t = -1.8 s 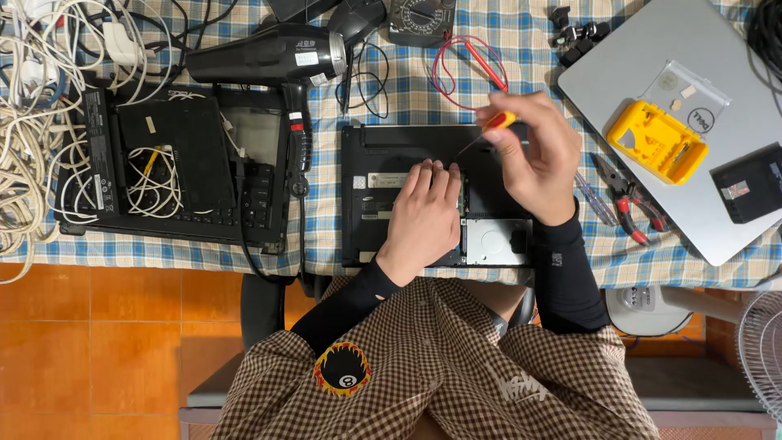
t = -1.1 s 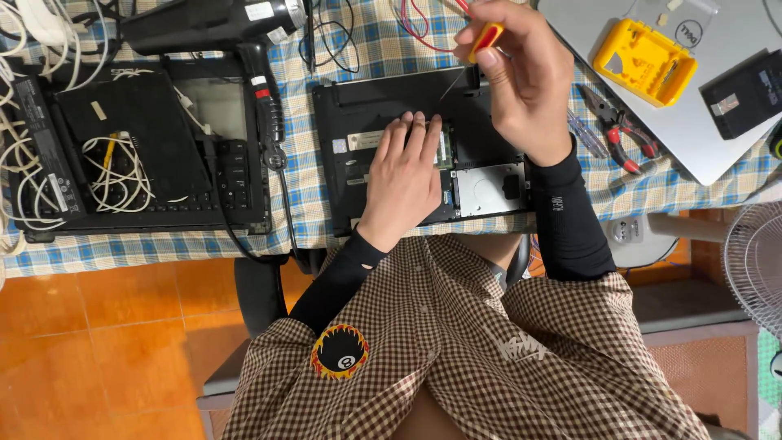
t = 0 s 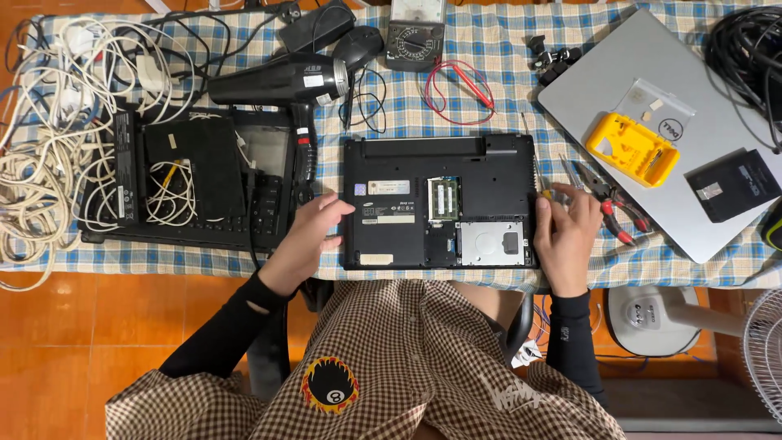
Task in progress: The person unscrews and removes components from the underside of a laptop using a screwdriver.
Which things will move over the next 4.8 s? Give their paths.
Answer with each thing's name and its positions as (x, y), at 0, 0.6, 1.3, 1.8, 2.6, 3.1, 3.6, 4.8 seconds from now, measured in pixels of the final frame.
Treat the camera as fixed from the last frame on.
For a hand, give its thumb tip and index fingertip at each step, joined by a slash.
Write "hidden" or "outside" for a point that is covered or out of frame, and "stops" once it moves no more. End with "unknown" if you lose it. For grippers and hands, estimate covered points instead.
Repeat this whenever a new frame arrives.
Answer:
black laptop with open underside: (440, 203) (429, 213) (446, 188) (452, 157) (418, 192) (417, 192) (421, 185) (438, 198)
yellow and red screwdriver: (540, 183) (555, 200) stops
left hand: (344, 205)/(342, 198) (366, 197)/(374, 196) (397, 240)/(439, 248) (359, 248)/(338, 210) (345, 180)/(335, 169) (345, 176)/(334, 170) (353, 170)/(340, 166) (393, 221)/(379, 187)
right hand: (541, 202)/(542, 204) (529, 203)/(531, 197) (515, 144)/(491, 113) (532, 145)/(513, 125) (511, 174)/(526, 201) (521, 164)/(548, 192) (555, 148)/(567, 172) (600, 201)/(604, 170)

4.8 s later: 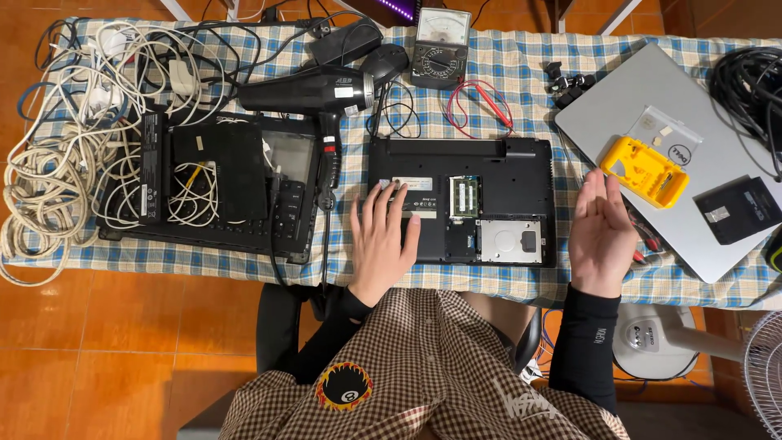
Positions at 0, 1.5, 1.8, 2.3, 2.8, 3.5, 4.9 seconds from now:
left hand: (415, 220)/(401, 189) (398, 215)/(385, 186) stops
right hand: (611, 200)/(613, 171) (628, 192)/(636, 162) (609, 190)/(641, 163) (601, 193)/(596, 172) (596, 191)/(601, 167) (591, 194)/(620, 174) (636, 139)/(646, 118)

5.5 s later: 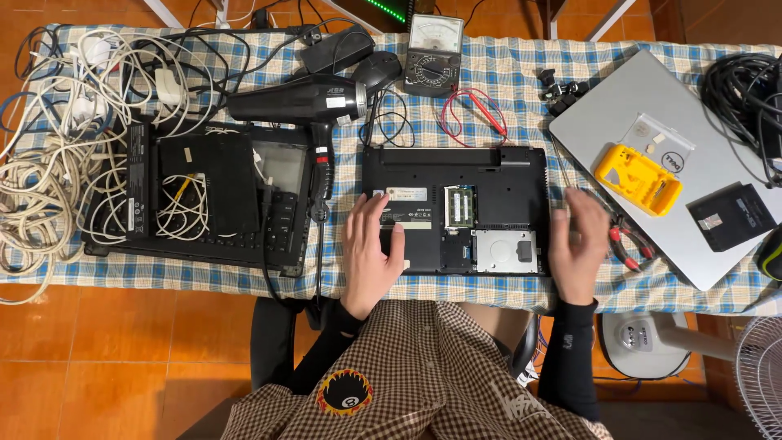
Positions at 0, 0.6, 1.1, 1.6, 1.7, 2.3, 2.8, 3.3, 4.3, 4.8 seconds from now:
right hand: (561, 213)/(571, 192) (547, 215)/(550, 198) (547, 214)/(548, 197) (547, 216)/(548, 197) (547, 216)/(547, 197) (547, 214)/(547, 197) (546, 214)/(546, 198) (547, 215)/(548, 197) (585, 238)/(602, 235) (583, 239)/(595, 234)

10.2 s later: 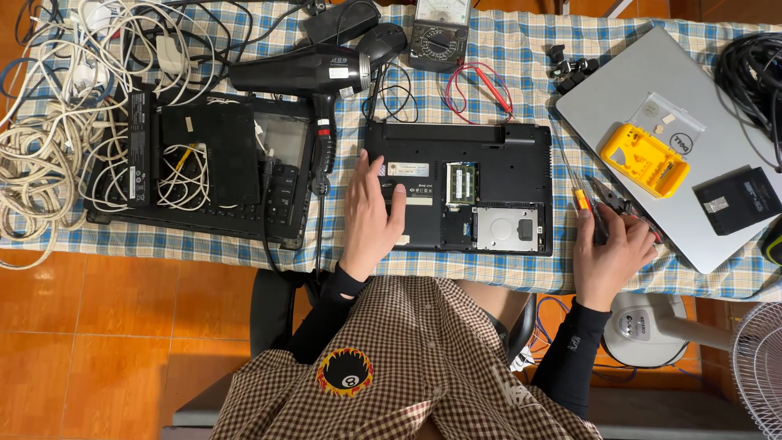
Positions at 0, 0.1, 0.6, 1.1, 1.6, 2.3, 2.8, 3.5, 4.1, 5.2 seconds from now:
yellow and red screwdriver: (578, 192) (578, 192) (579, 195) (598, 200) (659, 209) (638, 160) (613, 111) (613, 99) (597, 102) (599, 94)
left hand: (399, 190)/(378, 159) (399, 190)/(378, 159) (400, 190)/(378, 161) (403, 193)/(375, 160) (405, 195)/(376, 162) (401, 195)/(375, 163) (411, 199)/(380, 169) (413, 206)/(381, 169) (415, 207)/(379, 184) (417, 206)/(394, 174)
right hand: (583, 217)/(599, 213) (584, 218)/(598, 214) (577, 217)/(598, 219) (601, 217)/(611, 219) (686, 229)/(685, 218) (674, 169)/(689, 147) (649, 111)/(658, 95) (647, 93)/(642, 80) (631, 98)/(625, 80) (631, 89)/(629, 78)

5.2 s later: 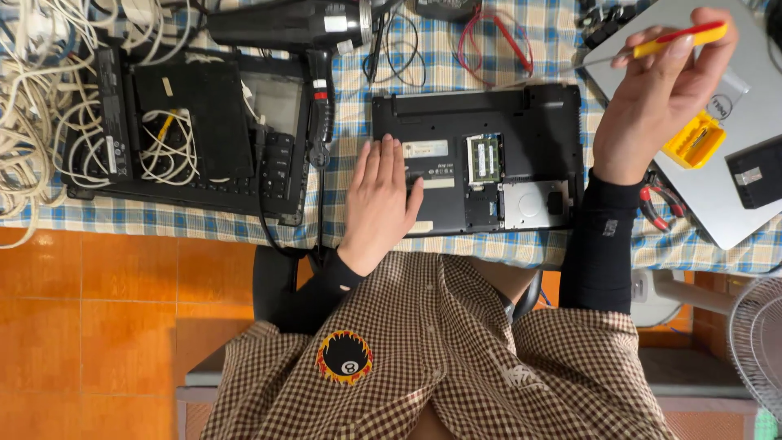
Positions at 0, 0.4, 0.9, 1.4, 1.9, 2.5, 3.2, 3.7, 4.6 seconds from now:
yellow and red screwdriver: (641, 50) (524, 55) (442, 69) (416, 82) (395, 98) (382, 122) (380, 128) (373, 123) (377, 117)
left hand: (418, 179)/(392, 142) (407, 195)/(389, 155) (404, 217)/(399, 175) (416, 215)/(395, 169) (422, 212)/(400, 169) stops
right hand: (684, 45)/(683, 30) (555, 33)/(570, 11) (452, 59)/(461, 36) (426, 79)/(429, 58) (396, 101)/(395, 74) (377, 130)/(371, 112) (377, 131)/(369, 119) (369, 133)/(358, 114) (370, 129)/(357, 103)

